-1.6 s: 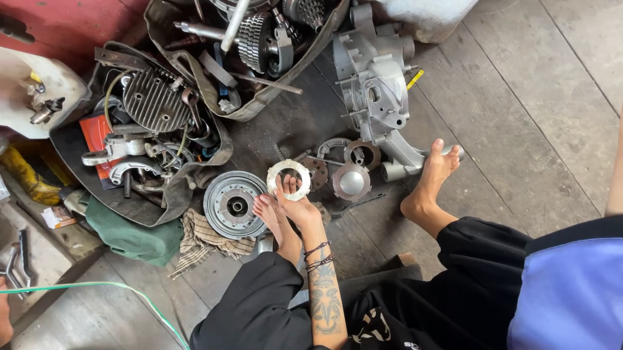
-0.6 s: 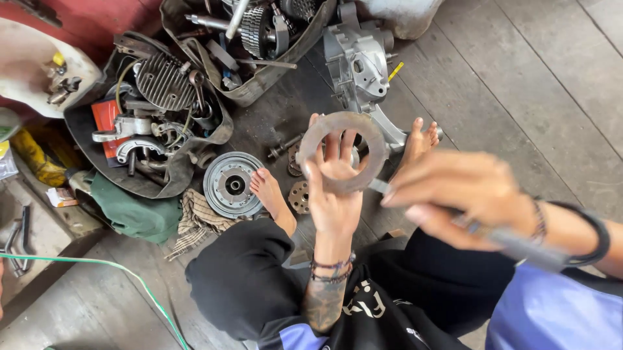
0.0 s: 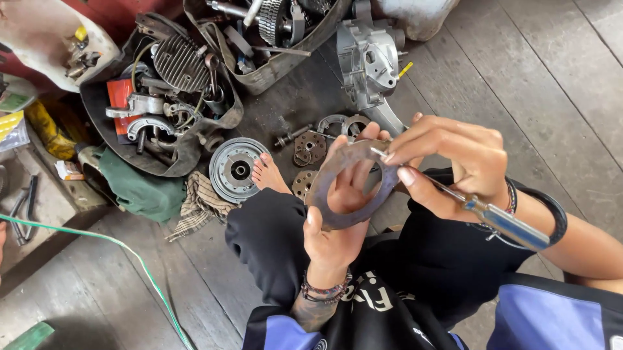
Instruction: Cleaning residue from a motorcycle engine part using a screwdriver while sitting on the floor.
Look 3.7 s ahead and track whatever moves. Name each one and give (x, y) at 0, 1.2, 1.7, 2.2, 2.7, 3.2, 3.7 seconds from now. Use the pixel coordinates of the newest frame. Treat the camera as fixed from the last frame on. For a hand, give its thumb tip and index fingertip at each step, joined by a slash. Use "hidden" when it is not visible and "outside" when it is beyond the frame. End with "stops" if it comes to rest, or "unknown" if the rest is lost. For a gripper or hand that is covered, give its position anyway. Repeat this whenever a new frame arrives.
thin steel clutch ring with tabs: (352, 185) (361, 195) (360, 195) (367, 202) (372, 207) stops
blue-handled screwdriver: (467, 202) (475, 219) (480, 218) (482, 223) (471, 235) (473, 226) (477, 225)
left hand: (315, 209)/(343, 135) (318, 217)/(351, 157) (318, 218)/(350, 158) (336, 236)/(369, 156) (330, 234)/(388, 160) (332, 233)/(389, 166) (332, 234)/(389, 168)
right hand: (400, 170)/(399, 165) (397, 182)/(405, 179) (399, 180)/(412, 179) (399, 187)/(406, 181) (405, 202)/(407, 191) (402, 202)/(410, 198) (405, 201)/(414, 199)

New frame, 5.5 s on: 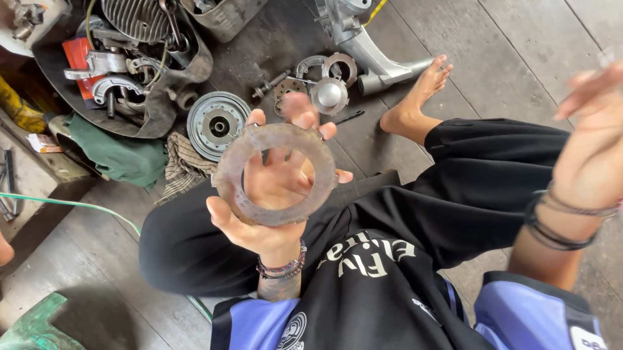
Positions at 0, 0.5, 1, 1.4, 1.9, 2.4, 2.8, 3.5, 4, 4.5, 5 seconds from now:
thin steel clutch ring with tabs: (276, 175) (353, 184) (366, 173) (382, 152) (398, 141) (407, 143) (396, 139) (389, 138) (385, 136) (383, 131) (379, 130)
blue-handled screwdriver: hidden (511, 242) (466, 230) (519, 187) (509, 169) (515, 181) (506, 178) (500, 174) (495, 170) (489, 161) (482, 130)
left hand: (213, 195)/(258, 109) (298, 174)/(369, 123) (322, 159)/(386, 121) (334, 140)/(401, 107) (335, 128)/(423, 106) (346, 161)/(434, 109) (362, 136)/(428, 110) (351, 130)/(421, 113) (349, 129)/(419, 110) (350, 122)/(415, 105) (351, 121)/(404, 103)
right hand: outside/(610, 75) (482, 215)/(494, 204) (437, 200)/(447, 188) (463, 174)/(460, 169) (444, 135)/(442, 136) (445, 139)/(448, 140) (441, 137)/(430, 140) (435, 135)/(435, 134) (431, 131)/(430, 131) (424, 126)/(424, 126) (420, 110)/(417, 113)

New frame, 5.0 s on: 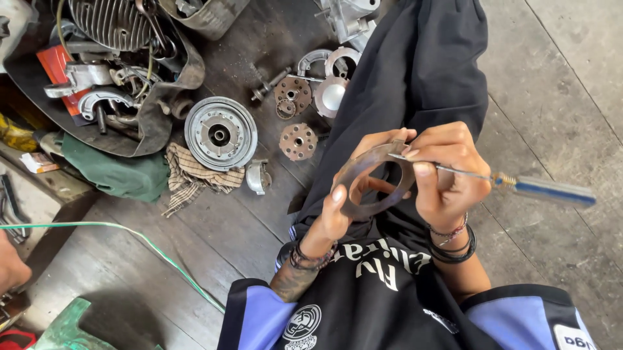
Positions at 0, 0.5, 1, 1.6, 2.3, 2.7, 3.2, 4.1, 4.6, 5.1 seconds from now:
thin steel clutch ring with tabs: (376, 180) (405, 164) (416, 125) (406, 120) (360, 120) (322, 95) (315, 97) (322, 98) stops
blue-handled screwdriver: (493, 178) (494, 161) (489, 142) (472, 136) (415, 125) (340, 72) (311, 79) (417, 170) (396, 164) (313, 141)
round clutch hub plate with holes: (298, 142) (298, 142) (298, 142) (298, 142) (295, 129) (285, 139) (275, 160) (350, 165) (334, 151) (287, 131)
silver domed pressure plate: (331, 97) (331, 97) (328, 98) (325, 98) (317, 100) stops
left hand: (342, 182)/(403, 138) (380, 150)/(409, 124) (339, 110)/(355, 72) (337, 108)/(317, 76) (312, 144)/(293, 107) (304, 150)/(273, 122) (261, 174)/(282, 116) (366, 183)/(352, 120) (320, 144)/(303, 109) (307, 142)/(273, 114)
right hand: (420, 152)/(418, 153) (456, 146)/(439, 142) (451, 119)/(444, 121) (435, 113)/(427, 113) (378, 112)/(374, 107) (320, 82)/(320, 77) (320, 88)/(316, 79) (384, 153)/(374, 142) (362, 143)/(357, 135) (298, 134)/(296, 129)

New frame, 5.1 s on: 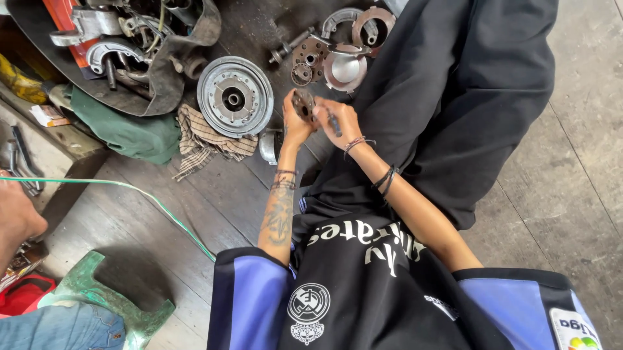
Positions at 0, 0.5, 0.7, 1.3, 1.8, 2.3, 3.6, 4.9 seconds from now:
thin steel clutch ring with tabs: (345, 66) (336, 61) (335, 61) (328, 73) (322, 77) (403, 108) (601, 232) outside
blue-handled screwdriver: (331, 119) (349, 56) (333, 62) (328, 60) (325, 70) (420, 146) (525, 243) (505, 256)
silver domed pressure plate: (345, 70) (345, 70) (345, 70) (328, 81) (338, 80) (350, 80) stops
left hand: (324, 122)/(292, 90) (313, 117)/(292, 79) (313, 120)/(290, 79) (333, 94)/(310, 65) (325, 105)/(318, 82) (360, 101)/(373, 71) (408, 210)/(464, 93) (407, 202)/(476, 139)
right hand: (316, 110)/(314, 105) (340, 60)/(343, 42) (331, 62)/(334, 53) (320, 50)/(321, 45) (315, 65)/(316, 56) (386, 128)/(385, 118) (506, 202)/(496, 186) (476, 197)/(478, 200)

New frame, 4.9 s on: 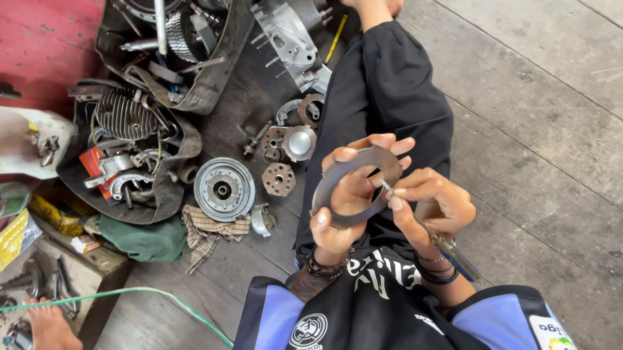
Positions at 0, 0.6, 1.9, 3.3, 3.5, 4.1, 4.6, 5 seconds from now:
thin steel clutch ring with tabs: (356, 187) (373, 184) (392, 181) (398, 180) (391, 175) (392, 173) (381, 168) (388, 167)
blue-handled screwdriver: (433, 235) (451, 241) (448, 245) (454, 237) (447, 237) (449, 235) (441, 232) (444, 229)
left hand: (319, 218)/(349, 156) (332, 213)/(361, 151) (352, 197)/(384, 139) (364, 206)/(397, 140) (361, 202)/(388, 136) (362, 201)/(387, 135) (353, 191)/(372, 125) (340, 186)/(383, 127)
right hand: (390, 196)/(395, 198) (413, 200)/(416, 201) (421, 210)/(430, 208) (423, 202)/(433, 201) (416, 204)/(423, 201) (416, 201)/(424, 198) (410, 198)/(416, 196) (415, 196)/(422, 194)

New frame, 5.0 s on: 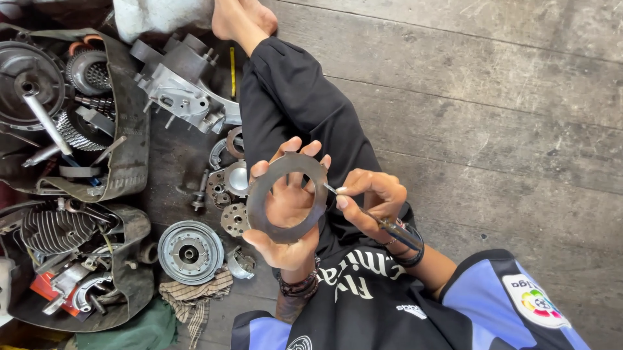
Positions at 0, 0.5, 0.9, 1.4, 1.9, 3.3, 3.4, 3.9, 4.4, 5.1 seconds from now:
thin steel clutch ring with tabs: (287, 196) (302, 203) (307, 205) (311, 201) (315, 194) (323, 192) (321, 193) (322, 197) (322, 194) (323, 200)
blue-handled screwdriver: (379, 222) (385, 215) (390, 215) (387, 219) (382, 223) (378, 217) (373, 232) (376, 218) (379, 220) (381, 222)
left hand: (247, 234)/(268, 162) (255, 244)/(281, 169) (261, 243)/(296, 167) (276, 241)/(306, 154) (284, 240)/(315, 149) (305, 235)/(329, 149) (300, 233)/(327, 149) (310, 237)/(331, 152) (308, 235)/(332, 153) (305, 241)/(335, 156)
right hand: (343, 201)/(346, 198) (348, 194)/(351, 191) (353, 190)/(357, 188) (353, 193)/(356, 191) (337, 199)/(341, 193) (356, 214)/(328, 202) (352, 224)/(324, 215) (358, 214)/(329, 207) (358, 223)/(328, 212) (365, 219)/(334, 215)

